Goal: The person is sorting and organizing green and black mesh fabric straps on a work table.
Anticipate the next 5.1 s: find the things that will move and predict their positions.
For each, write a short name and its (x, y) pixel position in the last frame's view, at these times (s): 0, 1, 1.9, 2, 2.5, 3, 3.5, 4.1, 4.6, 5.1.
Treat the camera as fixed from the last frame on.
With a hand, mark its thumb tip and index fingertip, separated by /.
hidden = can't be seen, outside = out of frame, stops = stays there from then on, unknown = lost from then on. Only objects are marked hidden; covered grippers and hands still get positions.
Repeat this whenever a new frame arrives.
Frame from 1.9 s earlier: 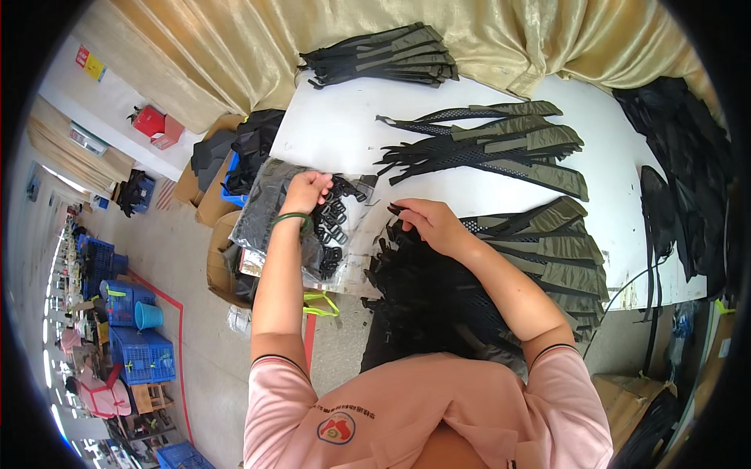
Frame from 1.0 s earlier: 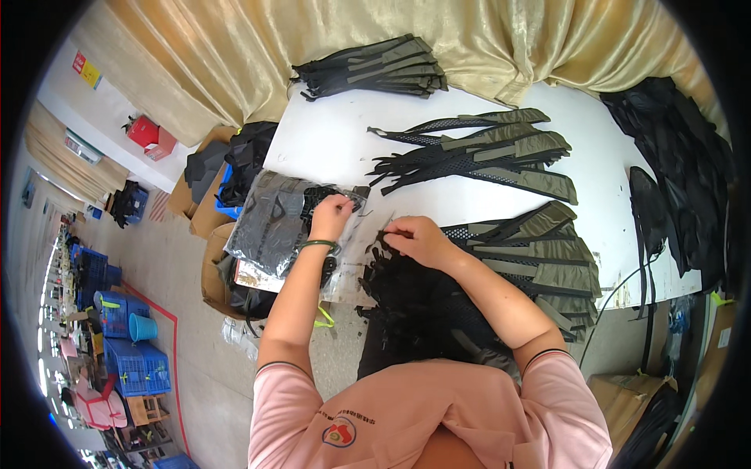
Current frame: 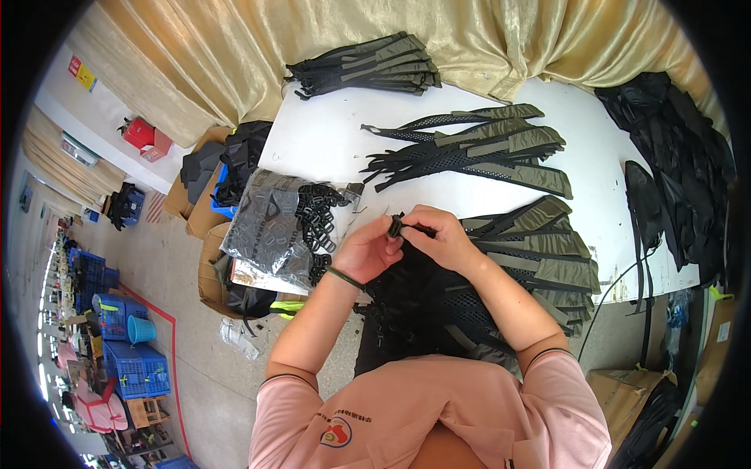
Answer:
green and black mesh strap: (487, 223) (495, 225) (500, 222) (500, 220) (470, 226) (470, 226) hidden hidden hidden hidden
green and black mesh strap: (479, 168) (479, 168) (479, 168) (479, 168) (476, 169) (486, 194) (487, 219) (478, 221) (484, 220) (495, 220)
black plastic buckle: (395, 226) (415, 225) (416, 227) (414, 226) hidden hidden hidden hidden hidden hidden
black plastic buckle: hidden hidden hidden hidden hidden hidden hidden (340, 204) (371, 201) (393, 211)
left hand: (385, 220)/(391, 228) (410, 220)/(404, 219) (418, 250)/(420, 241) (416, 251)/(418, 244) (406, 187)/(402, 173) (388, 201)/(389, 202) (337, 183)/(336, 180) (340, 215)/(333, 206) (375, 209)/(375, 200) (387, 218)/(386, 204)
right hand: (406, 235)/(401, 230) (420, 238)/(426, 223) (421, 228)/(417, 232) (419, 229)/(417, 232) (498, 157)/(495, 148) (532, 198)/(532, 190) (392, 217)/(386, 214) (383, 226)/(382, 227) (390, 216)/(386, 219) (402, 215)/(401, 222)

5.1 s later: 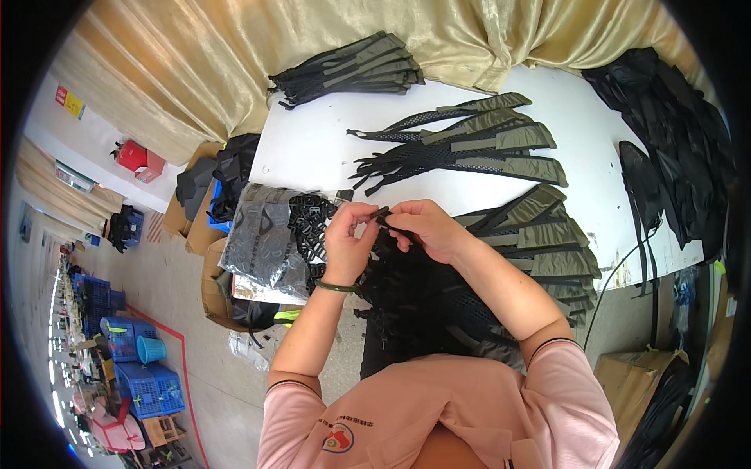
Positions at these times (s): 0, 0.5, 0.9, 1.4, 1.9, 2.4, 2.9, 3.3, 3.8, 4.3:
black plastic buckle: (381, 216) (384, 214) (389, 214) (386, 214) (394, 219) (398, 218) (403, 222) (403, 220) (409, 227) (409, 228)
left hand: (376, 224)/(374, 210) (380, 225)/(377, 212) (384, 228)/(381, 218) (378, 224)/(375, 215) (386, 232)/(386, 223) (389, 231)/(389, 220) (395, 234)/(395, 224) (397, 232)/(394, 221) (399, 225)/(402, 216) (400, 220)/(402, 224)
right hand: (391, 220)/(390, 227) (392, 219)/(388, 222) (395, 217)/(393, 220) (399, 217)/(388, 220) (405, 229)/(404, 230) (407, 229)/(408, 227) (411, 233)/(417, 230) (413, 229)/(419, 223) (423, 236)/(415, 226) (421, 247)/(417, 235)

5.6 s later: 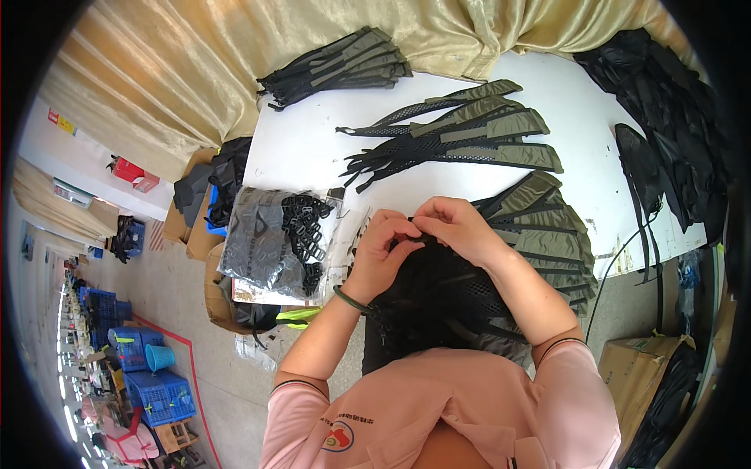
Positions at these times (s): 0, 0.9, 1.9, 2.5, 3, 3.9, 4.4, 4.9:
green and black mesh strap: (488, 206) (463, 211) hidden hidden hidden hidden hidden hidden
green and black mesh strap: hidden (448, 149) (449, 220) (463, 219) (470, 218) (481, 220) (485, 218) (484, 214)
black plastic buckle: hidden hidden hidden hidden (328, 206) (386, 239) (394, 242) (395, 220)
left hand: (414, 248)/(414, 235) (402, 176)/(401, 181) (389, 235)/(394, 231) (309, 215)/(303, 211) (328, 209)/(322, 206) (377, 242)/(381, 229) (387, 243)/(390, 230) (383, 221)/(390, 209)
right hand: (420, 221)/(417, 223) (469, 145)/(471, 136) (495, 220)/(500, 210) (378, 246)/(370, 241) (384, 240)/(382, 239) (397, 238)/(396, 244) (403, 254)/(402, 249) (411, 237)/(400, 227)

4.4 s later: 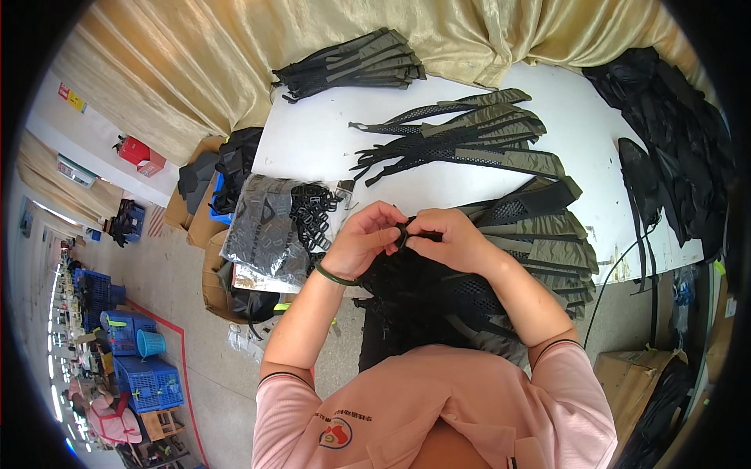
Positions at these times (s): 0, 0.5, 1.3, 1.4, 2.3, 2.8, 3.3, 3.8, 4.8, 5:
green and black mesh strap: (493, 212) (493, 208) (464, 184) stops
green and black mesh strap: (467, 155) (467, 155) (467, 155) (467, 155) (462, 157) (467, 144) (477, 243) (472, 224) (482, 226) (482, 226)
black plastic buckle: (404, 232) (407, 210) (432, 217) (431, 217) hidden hidden hidden hidden hidden hidden
black plastic buckle: hidden hidden hidden hidden hidden hidden hidden (333, 202) (368, 210) (377, 212)
left hand: (397, 232)/(401, 220) (396, 210)/(402, 200) (427, 229)/(425, 217) (430, 233)/(427, 220) (403, 164)/(403, 152) (394, 157)/(394, 153) (384, 216)/(382, 206) (338, 213)/(326, 206) (358, 205)/(363, 204) (363, 206)/(369, 211)
right hand: (412, 244)/(412, 239) (421, 227)/(412, 216) (431, 226)/(444, 211) (434, 222)/(446, 208) (491, 156)/(484, 146) (507, 140)/(508, 135) (444, 226)/(430, 190) (383, 210)/(370, 208) (398, 217)/(390, 214) (399, 222)/(391, 219)

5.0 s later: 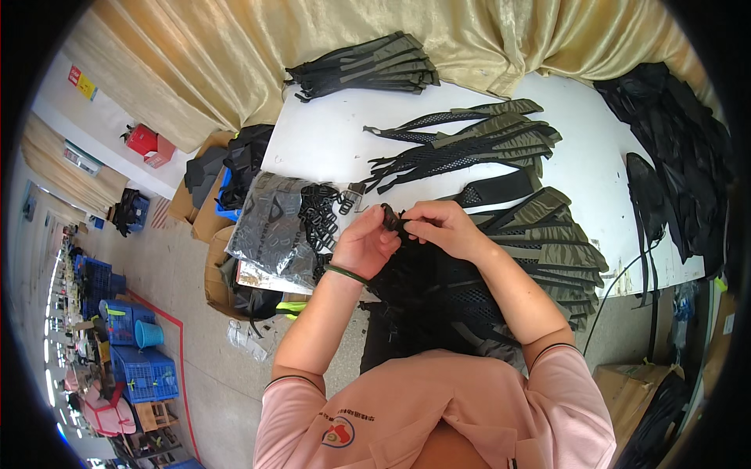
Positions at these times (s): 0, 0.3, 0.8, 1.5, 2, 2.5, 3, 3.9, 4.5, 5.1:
green and black mesh strap: (493, 236) (498, 237) (501, 241) (511, 242) (510, 243) (508, 243) (510, 231) (500, 224) hidden hidden
green and black mesh strap: hidden hidden hidden hidden hidden hidden hidden hidden (461, 151) (474, 197)
black plastic buckle: (390, 217) (401, 223) (403, 215) (412, 234) (414, 229) (417, 228) (428, 218) hidden hidden hidden
left hand: (376, 210)/(382, 216) (389, 212)/(400, 217) (391, 208)/(400, 213) (405, 221)/(415, 227) (404, 221)/(417, 230) (409, 213)/(408, 224) (419, 213)/(414, 215) (430, 258)/(433, 239) (380, 181)/(374, 176) (372, 192)/(374, 190)
right hand: (411, 228)/(404, 224) (415, 231)/(409, 228) (419, 245)/(418, 241) (427, 246)/(426, 242) (427, 236)/(425, 230) (430, 237)/(425, 223) (433, 233)/(439, 221) (445, 201)/(444, 206) (482, 150)/(478, 146) (549, 216)/(546, 211)

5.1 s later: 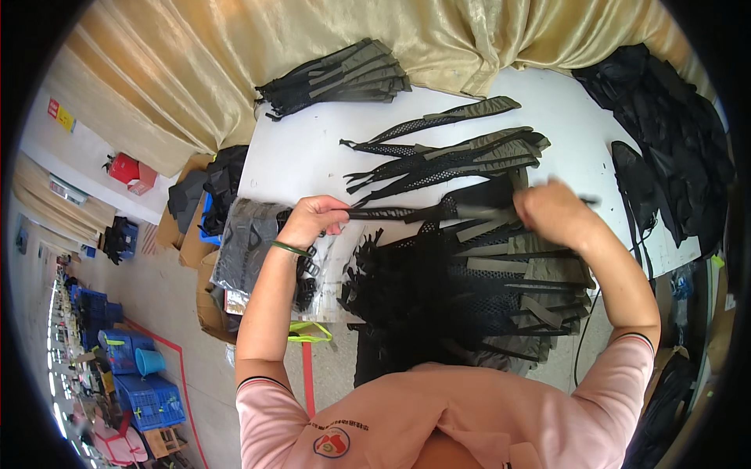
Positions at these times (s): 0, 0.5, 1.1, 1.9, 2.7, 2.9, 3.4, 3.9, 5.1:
green and black mesh strap: (452, 211) (470, 236) (467, 235) (482, 245) (482, 246) (483, 247) (483, 246) (486, 246) (489, 237)
black plastic buckle: hidden hidden (323, 218) (379, 242) (386, 249) (386, 250) (388, 253) (392, 244) (415, 250)
left hand: (346, 214)/(348, 211) (309, 207)/(313, 210) (327, 228)/(320, 225) (376, 253)/(374, 239) (382, 261)/(379, 248) (383, 263)/(379, 251) (383, 262)/(382, 254) (380, 252)/(379, 245) (413, 275)/(411, 259)
right hand: (533, 223)/(529, 218) (387, 252)/(378, 243) (379, 250)/(374, 248) (391, 251)/(387, 255) (397, 255)/(395, 261) (396, 261)/(394, 263) (400, 261)/(397, 263) (403, 268)/(397, 258) (422, 249)/(424, 246)

